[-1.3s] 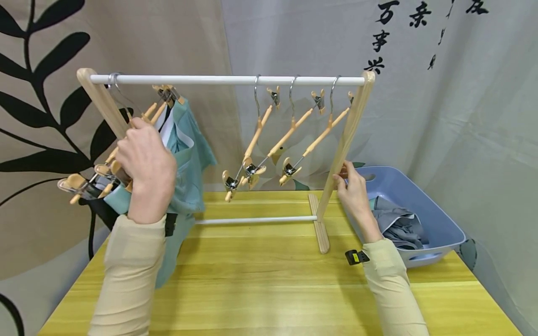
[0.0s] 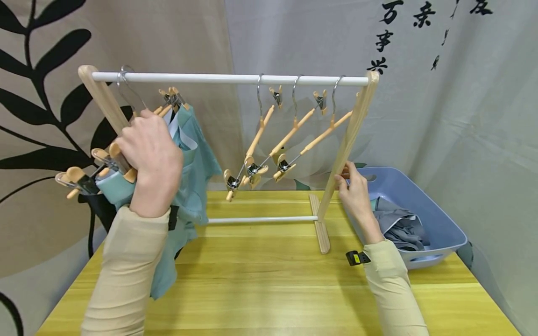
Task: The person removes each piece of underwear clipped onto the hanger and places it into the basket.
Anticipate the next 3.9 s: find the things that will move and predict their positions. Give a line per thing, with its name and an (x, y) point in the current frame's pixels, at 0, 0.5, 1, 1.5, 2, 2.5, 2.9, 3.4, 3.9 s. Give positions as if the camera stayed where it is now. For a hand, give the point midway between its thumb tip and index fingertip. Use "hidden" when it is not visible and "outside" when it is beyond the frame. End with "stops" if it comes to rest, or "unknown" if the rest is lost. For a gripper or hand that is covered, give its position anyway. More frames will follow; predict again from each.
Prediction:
black underwear: (103, 211) (104, 211) (97, 213) (93, 215) (88, 217) (81, 219) (76, 218) (75, 209) (38, 226)
wooden clip hanger: (136, 127) (134, 129) (133, 127) (131, 125) (128, 124) (132, 120) (130, 117) (120, 118) (110, 132)
teal underwear: (190, 185) (190, 185) (183, 188) (181, 188) (178, 189) (178, 189) (178, 188) (171, 196) (171, 196)
wooden clip hanger: (151, 125) (149, 126) (144, 126) (143, 125) (140, 126) (145, 126) (147, 126) (161, 129) (161, 129)
left hand: (147, 136) (138, 131) (134, 139) (136, 138) (126, 135) (128, 137) (119, 128) (114, 130) (104, 143)

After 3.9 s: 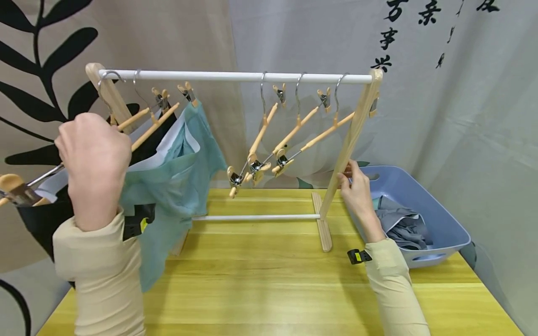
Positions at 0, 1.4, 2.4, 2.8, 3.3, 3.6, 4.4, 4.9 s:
black underwear: (47, 220) (129, 281) (144, 263) (144, 265) (172, 273) (182, 271) (196, 262) (196, 263)
wooden clip hanger: (116, 129) (102, 201) (95, 234) (100, 243) (140, 245) (160, 239) (183, 222) (185, 226)
left hand: (110, 140) (91, 211) (82, 245) (85, 252) (127, 250) (150, 241) (173, 226) (175, 231)
right hand: (334, 168) (334, 168) (334, 167) (334, 167) (333, 173) (309, 191) (265, 200) (267, 198)

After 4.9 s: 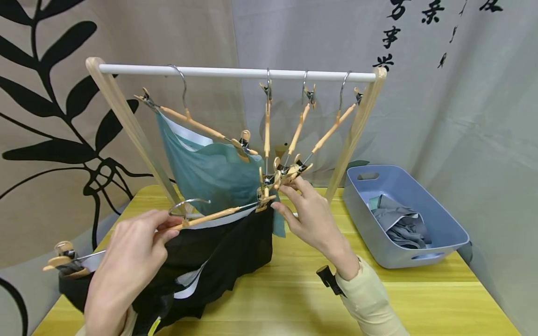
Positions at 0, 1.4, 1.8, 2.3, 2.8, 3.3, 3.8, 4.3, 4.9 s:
black underwear: (198, 261) (227, 265) (229, 263) (231, 263) (236, 261) (227, 279) (227, 287) (236, 288) (230, 286)
wooden clip hanger: (187, 224) (215, 217) (221, 217) (223, 217) (227, 217) (229, 216) (238, 217) (258, 220) (273, 220)
left hand: (176, 229) (211, 220) (217, 221) (218, 220) (221, 219) (225, 219) (236, 220) (253, 223) (220, 211)
right hand: (269, 197) (285, 199) (288, 197) (291, 196) (294, 195) (298, 194) (295, 199) (280, 216) (292, 216)

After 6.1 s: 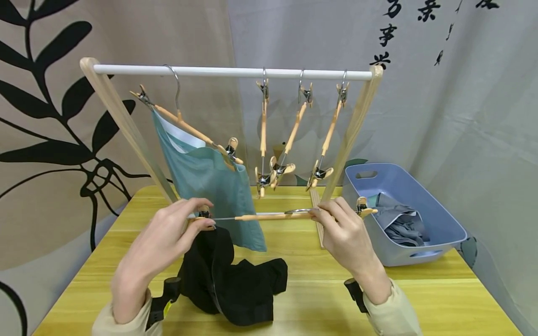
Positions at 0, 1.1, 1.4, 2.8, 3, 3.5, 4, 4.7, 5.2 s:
black underwear: (230, 282) (229, 279) (229, 280) (241, 299) (241, 299) (241, 299) (241, 299) (244, 303) (276, 283)
wooden clip hanger: (288, 216) (287, 215) (287, 215) (292, 218) (288, 219) (286, 217) (280, 212) (278, 208) (265, 205)
left hand: (209, 216) (208, 215) (207, 215) (253, 232) (259, 232) (259, 223) (254, 221) (254, 218) (243, 216)
right hand: (306, 212) (305, 212) (304, 212) (305, 213) (303, 213) (294, 218) (224, 298) (237, 293) (266, 274)

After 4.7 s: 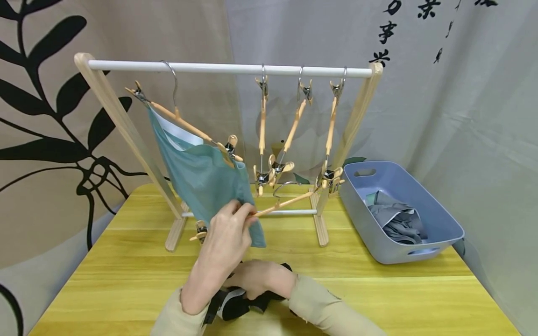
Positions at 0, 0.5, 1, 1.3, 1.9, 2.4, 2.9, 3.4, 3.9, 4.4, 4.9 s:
black underwear: (242, 302) (274, 283) (325, 231) (375, 198) (396, 207) (405, 216) stops
wooden clip hanger: (277, 206) (263, 203) (255, 201) (251, 200) (233, 198) (227, 193) (224, 188) (224, 188) (219, 186) (218, 171) (225, 150)
left hand: (252, 217) (241, 215) (231, 215) (224, 215) (211, 214) (206, 209) (202, 208) (199, 208) (194, 204) (197, 190) (205, 168)
right hand: (236, 291) (264, 272) (323, 222) (379, 185) (406, 189) (382, 185) (349, 168) (339, 163) stops

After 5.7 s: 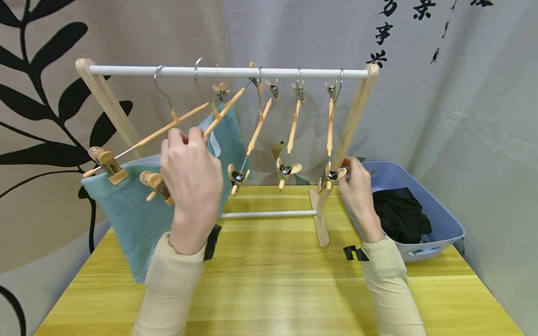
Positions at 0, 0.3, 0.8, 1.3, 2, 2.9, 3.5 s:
wooden clip hanger: (219, 119) (224, 116) (230, 121) stops
left hand: (198, 137) (200, 137) (205, 143) (206, 141) (201, 127) (138, 114) (156, 119)

